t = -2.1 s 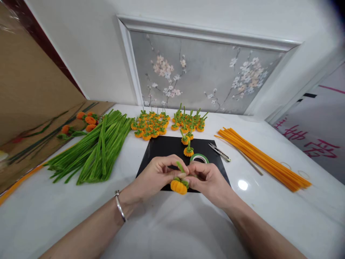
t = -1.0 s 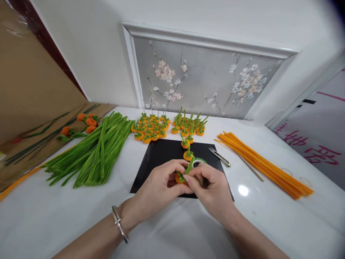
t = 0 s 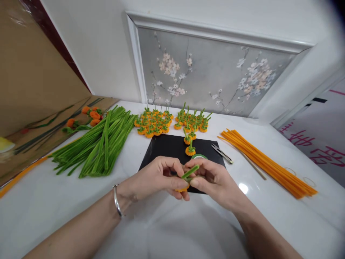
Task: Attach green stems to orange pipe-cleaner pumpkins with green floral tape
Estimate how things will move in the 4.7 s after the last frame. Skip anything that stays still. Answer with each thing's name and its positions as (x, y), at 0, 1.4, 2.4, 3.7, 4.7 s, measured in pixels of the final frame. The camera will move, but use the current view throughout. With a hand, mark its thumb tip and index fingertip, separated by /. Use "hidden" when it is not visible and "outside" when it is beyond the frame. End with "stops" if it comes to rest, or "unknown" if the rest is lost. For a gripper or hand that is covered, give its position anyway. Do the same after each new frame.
orange pipe-cleaner pumpkin with green stem: (182, 185) (183, 192) (184, 175) (179, 175) (181, 181)
left hand: (190, 185)/(182, 183) (190, 184)/(186, 173) (185, 157)/(188, 164) (189, 181)/(189, 176) (187, 180)/(183, 182)
right hand: (189, 182)/(185, 171) (192, 179)/(184, 185) (197, 173)/(191, 179) (192, 174)/(191, 182) (191, 173)/(186, 177)

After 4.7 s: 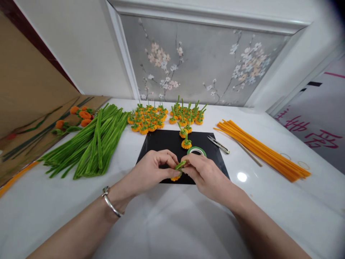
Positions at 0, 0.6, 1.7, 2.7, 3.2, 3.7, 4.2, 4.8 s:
orange pipe-cleaner pumpkin with green stem: (176, 175) (159, 170) (170, 184) (167, 187) (173, 169) (176, 169) (178, 174) (176, 171)
roll of green floral tape: (197, 154) (194, 157) (212, 159) stops
left hand: (181, 173)/(178, 176) (168, 162)/(159, 169) (178, 180)/(172, 185) (177, 178)/(170, 187) (183, 185)/(181, 162) (183, 174)/(179, 163) (180, 162)/(181, 159) (183, 165)/(180, 160)
right hand: (185, 167)/(181, 171) (197, 151)/(189, 155) (177, 178)/(178, 171) (170, 179)/(174, 171) (182, 163)/(183, 166) (188, 162)/(181, 165) (187, 163)/(183, 169) (187, 165)/(182, 171)

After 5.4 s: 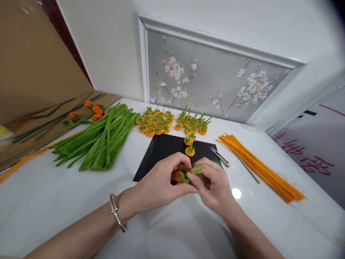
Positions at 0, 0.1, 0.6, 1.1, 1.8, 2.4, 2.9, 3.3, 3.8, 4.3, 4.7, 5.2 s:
orange pipe-cleaner pumpkin with green stem: (181, 177) (181, 176) (182, 180) (176, 181) (178, 184) (185, 174) (178, 181) (179, 184) (180, 193) (180, 183) (177, 184) (178, 188)
left hand: (197, 187)/(190, 172) (194, 185)/(189, 175) (192, 184)/(190, 185) (192, 199)/(183, 192) (189, 178)/(185, 184) (183, 173)/(179, 187) (188, 174)/(187, 180) (190, 176)/(183, 178) (193, 185)/(186, 169) (190, 173)/(190, 172) (189, 177)/(182, 179) (187, 180)/(183, 184)
right hand: (191, 175)/(190, 180) (191, 175)/(192, 180) (189, 174)/(193, 177) (185, 183)/(188, 184) (195, 173)/(192, 173) (187, 173)/(187, 174) (190, 174)/(184, 166) (192, 174)/(185, 162) (190, 185)/(181, 172) (193, 170)/(191, 178) (195, 170)/(189, 170) (184, 179)/(182, 170)

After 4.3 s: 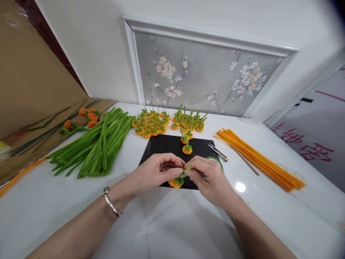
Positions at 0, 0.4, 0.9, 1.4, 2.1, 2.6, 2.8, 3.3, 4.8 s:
orange pipe-cleaner pumpkin with green stem: (176, 183) (173, 184) (174, 188) (172, 190) (173, 186) (174, 184) (173, 187) (175, 181) (173, 187)
left hand: (185, 172)/(185, 171) (184, 176)/(177, 179) (183, 179)/(180, 183) (179, 181)/(179, 188) (177, 174)/(178, 184) (183, 171)/(182, 179) (187, 173)/(183, 175) (180, 161)/(184, 165) (188, 177)/(185, 179)
right hand: (188, 169)/(186, 177) (190, 169)/(185, 169) (180, 179)/(178, 169) (190, 174)/(179, 181) (180, 170)/(183, 178) (181, 173)/(186, 179) (182, 171)/(185, 173) (186, 168)/(185, 176) (185, 170)/(185, 175)

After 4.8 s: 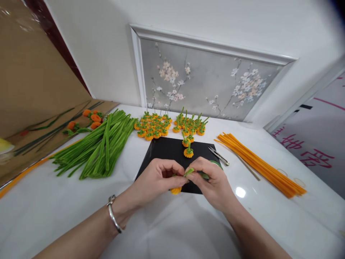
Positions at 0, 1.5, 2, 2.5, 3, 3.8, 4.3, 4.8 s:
orange pipe-cleaner pumpkin with green stem: (176, 189) (174, 196) (175, 177) (176, 186) (177, 188) (177, 187) (178, 183) (179, 198)
left hand: (190, 180)/(187, 182) (190, 178)/(187, 176) (191, 180)/(187, 166) (189, 183)/(185, 186) (190, 179)/(184, 185) (187, 167)/(190, 179) (184, 174)/(186, 168) (191, 182)/(188, 178)
right hand: (188, 172)/(188, 178) (191, 175)/(183, 178) (195, 170)/(188, 175) (193, 172)/(188, 178) (194, 173)/(186, 174) (195, 173)/(190, 178) (191, 173)/(190, 178) (191, 178)/(190, 181)

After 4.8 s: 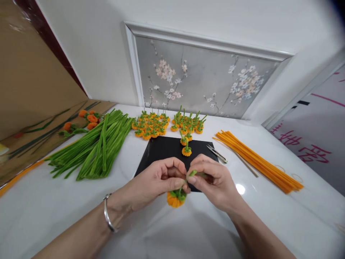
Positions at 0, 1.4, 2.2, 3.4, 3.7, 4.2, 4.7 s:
orange pipe-cleaner pumpkin with green stem: (176, 198) (177, 178) (174, 146) (173, 143) stops
left hand: (187, 181)/(184, 177) (188, 165)/(186, 159) (184, 133)/(184, 130) (186, 130)/(185, 128) (187, 136)/(183, 130) (186, 129)/(184, 128) (186, 134)/(183, 126)
right hand: (188, 177)/(187, 180) (187, 164)/(188, 170) (185, 135)/(184, 138) (184, 131)/(182, 134) (183, 132)/(183, 135) (185, 130)/(184, 134) (184, 128)/(181, 129)

